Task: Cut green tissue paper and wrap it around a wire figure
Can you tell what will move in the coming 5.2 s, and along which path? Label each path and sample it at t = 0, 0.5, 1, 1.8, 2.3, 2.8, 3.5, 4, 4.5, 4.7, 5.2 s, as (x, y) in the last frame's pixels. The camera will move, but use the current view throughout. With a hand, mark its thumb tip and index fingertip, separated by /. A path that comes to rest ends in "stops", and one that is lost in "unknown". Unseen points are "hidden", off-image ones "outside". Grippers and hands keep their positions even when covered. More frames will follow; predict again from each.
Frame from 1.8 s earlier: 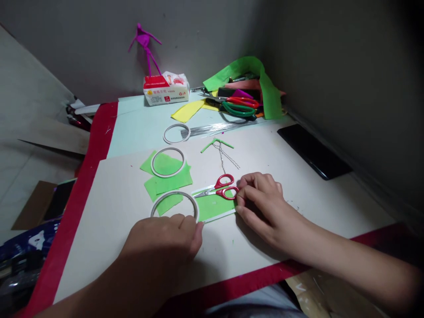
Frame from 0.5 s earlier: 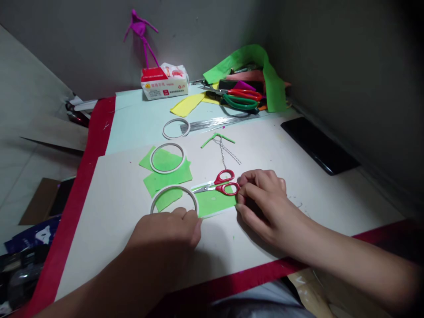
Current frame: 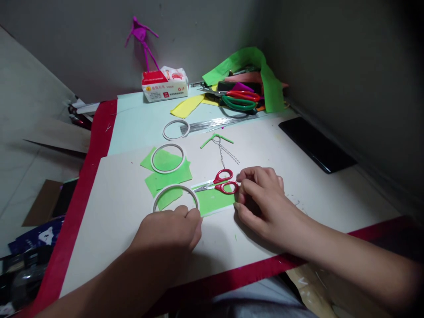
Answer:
white double-sided tape roll: (176, 206) (177, 205) (178, 205) (166, 210) (167, 210) (167, 213) (168, 210) (175, 208) stops
green tissue piece with taped edges: (215, 200) (215, 200) (215, 200) (215, 200) (215, 200) (215, 200) (200, 192) (206, 187) stops
small red-handled scissors: (219, 183) (219, 183) (219, 183) (219, 183) (219, 183) (217, 183) (238, 262) (223, 254) (222, 251) (225, 252) (220, 250)
left hand: (190, 220)/(185, 228) (190, 222)/(186, 231) (192, 221)/(188, 229) (184, 222)/(177, 232) (182, 226)/(179, 236) (190, 225)/(184, 232) (186, 221)/(174, 244) (181, 214)/(180, 244) (179, 220)/(184, 242) (179, 220)/(184, 240) (183, 218)/(178, 250)
right hand: (242, 203)/(244, 203) (247, 200)/(254, 201) (237, 246)/(222, 237) (237, 257)/(214, 241) (227, 261)/(210, 243) (232, 183)/(227, 184) (241, 310)/(265, 300) (211, 304)/(245, 292) (215, 294)/(242, 283) (219, 296)/(249, 283) (211, 288)/(244, 272)

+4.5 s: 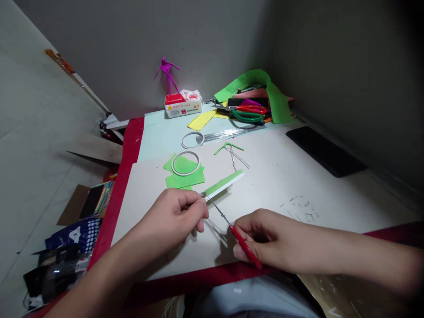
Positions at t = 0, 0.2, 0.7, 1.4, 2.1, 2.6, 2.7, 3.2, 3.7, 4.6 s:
white double-sided tape roll: (197, 202) (197, 202) (198, 203) (199, 202) (192, 199) (180, 190) (171, 185) (177, 186) stops
green tissue piece with taped edges: (222, 185) (222, 182) (223, 183) (226, 186) (221, 186) (212, 188) (214, 189) (220, 196) (220, 196) (216, 195)
small red-handled scissors: (237, 233) (239, 234) (235, 230) (240, 230) (255, 230) (232, 196) (235, 197) (252, 173) (268, 178) (282, 172)
left hand: (201, 207)/(206, 224) (202, 207)/(206, 223) (205, 205)/(202, 228) (206, 207)/(202, 226) (205, 207)/(197, 224) (193, 195)/(190, 210) (189, 192)/(188, 204) (205, 206)/(210, 193) (204, 212)/(211, 204) (202, 200)/(207, 201)
right hand: (232, 261)/(254, 260) (235, 262)/(259, 259) (229, 256)/(255, 249) (234, 254)/(264, 248) (251, 254)/(280, 262) (237, 205)/(228, 198) (239, 208)/(231, 201) (259, 180)/(260, 182) (280, 172)/(280, 179) (231, 179)/(224, 182)

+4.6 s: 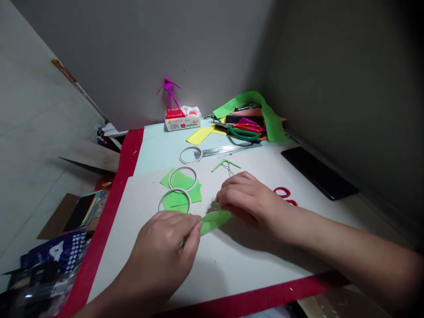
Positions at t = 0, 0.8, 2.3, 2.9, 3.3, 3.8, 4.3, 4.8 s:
green tissue piece with taped edges: (213, 221) (211, 205) (224, 246) (225, 256) (229, 262) (228, 269) (236, 277) (235, 277)
left hand: (199, 226)/(204, 226) (205, 218)/(210, 224) (218, 228)/(224, 225) (216, 229)/(221, 235) (216, 234)/(217, 252) (217, 240)/(216, 256) (219, 244)/(223, 260) (217, 245)/(222, 259)
right hand: (229, 204)/(221, 208) (223, 205)/(221, 193) (214, 227)/(220, 224) (220, 229)/(219, 234) (223, 236)/(219, 236) (227, 240)/(224, 241) (233, 243)/(229, 247) (232, 241)/(226, 244)

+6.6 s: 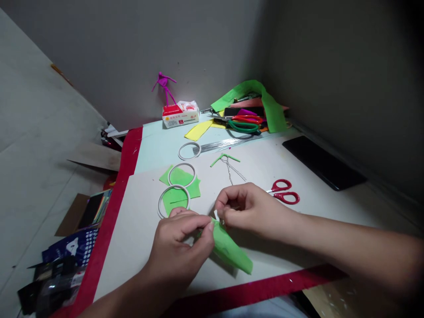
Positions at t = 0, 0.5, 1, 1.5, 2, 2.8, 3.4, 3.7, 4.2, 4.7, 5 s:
green tissue piece with taped edges: (229, 247) (192, 214) (171, 195) (200, 217) (229, 240) (228, 253) (228, 256) (223, 244) (193, 208) (221, 208) (244, 220)
wire figure with green arms: (228, 165) (228, 165) (228, 165) (228, 165) (228, 165) (228, 165) (228, 165) (228, 165) (228, 165) (227, 166) (212, 176)
white tape backing strip: (216, 216) (219, 199) (232, 161) (246, 284) stops
left hand: (211, 222)/(219, 234) (192, 203)/(196, 203) (158, 183)/(159, 184) (186, 200)/(189, 206) (214, 219)/(222, 223) (215, 226)/(216, 238) (214, 226)/(216, 238) (208, 217)/(216, 221) (175, 192)/(176, 189) (206, 189)/(211, 185) (222, 195)/(233, 194)
right hand: (222, 219)/(219, 218) (229, 204)/(228, 201) (242, 163)/(245, 163) (220, 197)/(219, 202) (215, 217)/(209, 215) (222, 219)/(209, 219) (228, 218)/(213, 226) (223, 211)/(218, 209) (228, 181)/(232, 183) (238, 167)/(239, 170) (226, 185)/(229, 188)

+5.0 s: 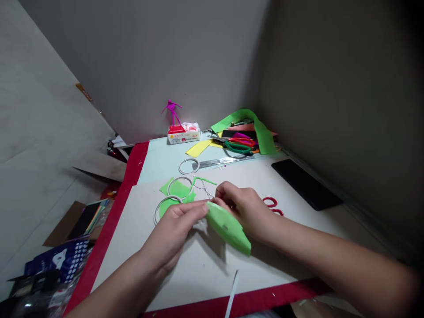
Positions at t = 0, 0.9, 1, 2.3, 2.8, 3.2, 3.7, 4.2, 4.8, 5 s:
green tissue piece with taped edges: (228, 228) (213, 227) (210, 236) (211, 264) (208, 271) (203, 276) (194, 255) (199, 259) (200, 259) (198, 245)
wire figure with green arms: (206, 190) (199, 197) (202, 199) (208, 204) (214, 214) (216, 216) (207, 203) (205, 200) (206, 203) (200, 196)
left hand: (212, 206)/(221, 206) (198, 210)/(201, 213) (201, 215)/(202, 221) (209, 226)/(209, 234) (213, 234)/(213, 238) (212, 237)/(212, 237) (200, 218)/(202, 215) (207, 219)/(211, 219) (206, 222)/(207, 223) (200, 214)/(199, 212)
right hand: (217, 199)/(219, 201) (218, 205)/(208, 207) (225, 201)/(212, 204) (216, 201)/(210, 199) (235, 206)/(221, 211) (234, 206)/(221, 211) (211, 211)/(202, 205) (207, 211)/(211, 217) (225, 212)/(216, 218) (226, 203)/(217, 207)

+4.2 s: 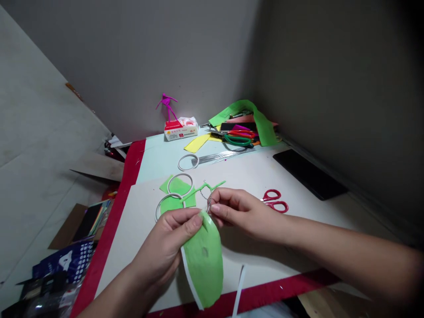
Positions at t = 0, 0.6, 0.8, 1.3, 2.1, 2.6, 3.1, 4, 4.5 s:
green tissue piece with taped edges: (203, 260) (205, 259) (201, 245) (195, 240) (197, 220) (215, 202) (205, 250) (212, 253) (217, 255)
wire figure with green arms: (207, 196) (208, 199) (201, 193) (190, 188) (184, 184) (177, 190) (187, 213) (190, 213) (196, 221)
left hand: (210, 217)/(214, 216) (209, 220)/(210, 220) (202, 211)/(201, 209) (194, 205)/(194, 204) (187, 200)/(184, 194) (175, 202)/(176, 183) (173, 230)/(194, 195) (194, 213)/(200, 205) (190, 214)/(195, 216)
right hand: (209, 208)/(214, 214) (228, 208)/(219, 215) (229, 199)/(219, 203) (218, 203)/(209, 199) (211, 216)/(211, 210) (224, 194)/(226, 192) (225, 234)/(222, 229) (227, 242)/(219, 238) (235, 242)/(226, 237)

